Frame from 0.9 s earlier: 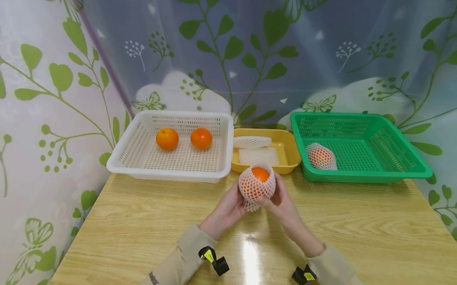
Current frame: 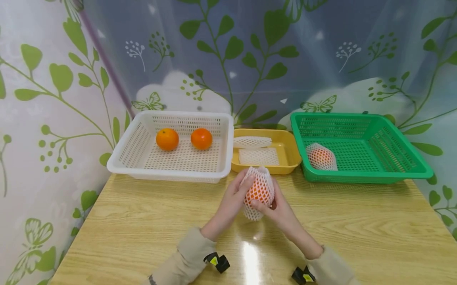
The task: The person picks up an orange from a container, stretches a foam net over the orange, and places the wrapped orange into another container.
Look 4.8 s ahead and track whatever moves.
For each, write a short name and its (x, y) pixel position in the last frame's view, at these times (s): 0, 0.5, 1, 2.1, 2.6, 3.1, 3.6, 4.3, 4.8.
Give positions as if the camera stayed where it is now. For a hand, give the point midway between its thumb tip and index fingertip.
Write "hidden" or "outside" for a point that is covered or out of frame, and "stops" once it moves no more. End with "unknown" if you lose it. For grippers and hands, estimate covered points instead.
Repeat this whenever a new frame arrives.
orange: (258, 190) (261, 188) (262, 187) (350, 136) (348, 151) (344, 157) stops
white foam net: (258, 192) (261, 191) (262, 189) (349, 134) (348, 151) (344, 155) stops
left hand: (255, 171) (255, 170) (256, 171) (239, 162) (218, 149) (201, 141) (196, 138) (207, 137) (206, 135)
right hand: (256, 183) (260, 181) (260, 182) (341, 133) (344, 147) (338, 150) (332, 141) (290, 152) (263, 170)

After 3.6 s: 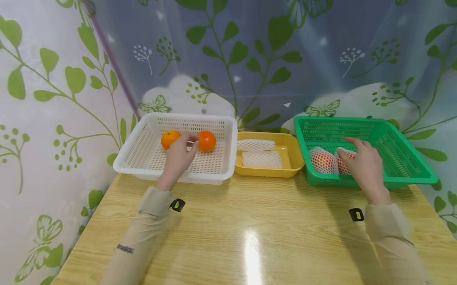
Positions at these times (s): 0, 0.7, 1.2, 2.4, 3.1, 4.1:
orange: (206, 141) (209, 141) (209, 139) (219, 141) (239, 149) (263, 182)
left hand: (200, 140) (211, 139) (210, 138) (221, 139) (242, 145) (261, 179)
right hand: (335, 145) (293, 155) (266, 173) (237, 158) (242, 150) (266, 180)

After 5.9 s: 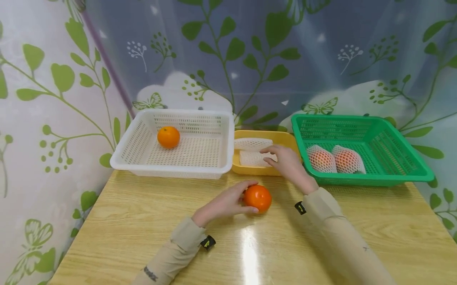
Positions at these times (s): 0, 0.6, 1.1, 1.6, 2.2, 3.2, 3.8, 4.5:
white foam net: (256, 158) (251, 158) (252, 152) (270, 139) (283, 150) (286, 170) (281, 177) (271, 184)
left hand: (257, 194) (257, 194) (256, 193) (256, 176) (256, 162) (258, 161) (263, 166) (255, 170)
right hand: (261, 156) (256, 160) (261, 151) (276, 137) (280, 147) (267, 163) (266, 169) (274, 171)

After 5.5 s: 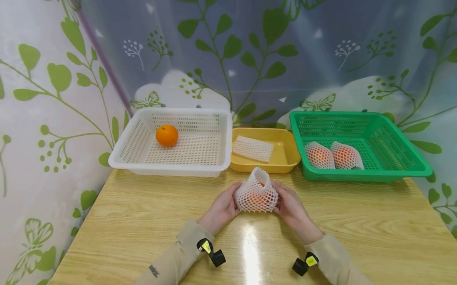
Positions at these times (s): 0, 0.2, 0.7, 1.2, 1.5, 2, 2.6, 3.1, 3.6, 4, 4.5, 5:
orange: (257, 198) (257, 198) (256, 193) (257, 190) (255, 189) (254, 178) (249, 175) (255, 180) (258, 180) (262, 179) (312, 149) (371, 134)
white foam net: (257, 192) (257, 193) (256, 188) (254, 193) (257, 193) (257, 181) (251, 176) (256, 181) (258, 180) (262, 179) (310, 150) (370, 136)
left hand: (244, 180) (243, 181) (242, 174) (246, 171) (248, 171) (255, 166) (253, 167) (258, 173) (259, 172) (259, 169) (240, 159) (210, 145)
right hand: (269, 180) (267, 183) (265, 178) (262, 177) (263, 174) (265, 171) (266, 174) (256, 181) (258, 179) (261, 176) (309, 146) (364, 131)

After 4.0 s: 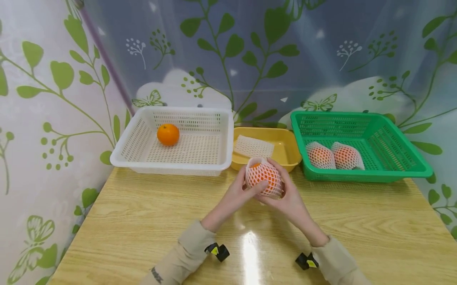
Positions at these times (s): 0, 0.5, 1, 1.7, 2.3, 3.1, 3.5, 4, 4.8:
orange: (264, 178) (314, 148) (373, 135) (369, 155) (373, 158) stops
white foam net: (264, 177) (313, 149) (371, 136) (368, 155) (374, 158) stops
orange: (168, 135) (168, 135) (168, 135) (168, 135) (168, 135) (168, 135) (170, 135) (176, 127) (224, 125)
left hand: (260, 168) (241, 158) (211, 144) (185, 138) (166, 123) (176, 111) (177, 126) (184, 127) (229, 124)
right hand: (262, 175) (311, 146) (365, 131) (363, 149) (362, 143) (290, 147) (257, 156) (234, 157) (234, 142)

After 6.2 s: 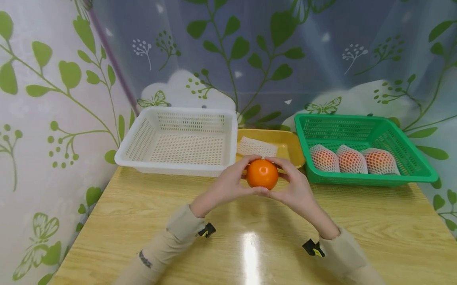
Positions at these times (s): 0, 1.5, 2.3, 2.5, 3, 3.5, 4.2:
orange: (262, 175) (258, 199) stops
white foam net: (258, 148) (258, 148) (258, 148) (256, 150) (255, 152) (260, 140) (269, 132)
left hand: (263, 172) (260, 195) (260, 195) (260, 195) (259, 195) (255, 181) (253, 155)
right hand: (262, 173) (259, 192) (268, 144) (267, 143) (266, 152) (272, 146) (274, 149)

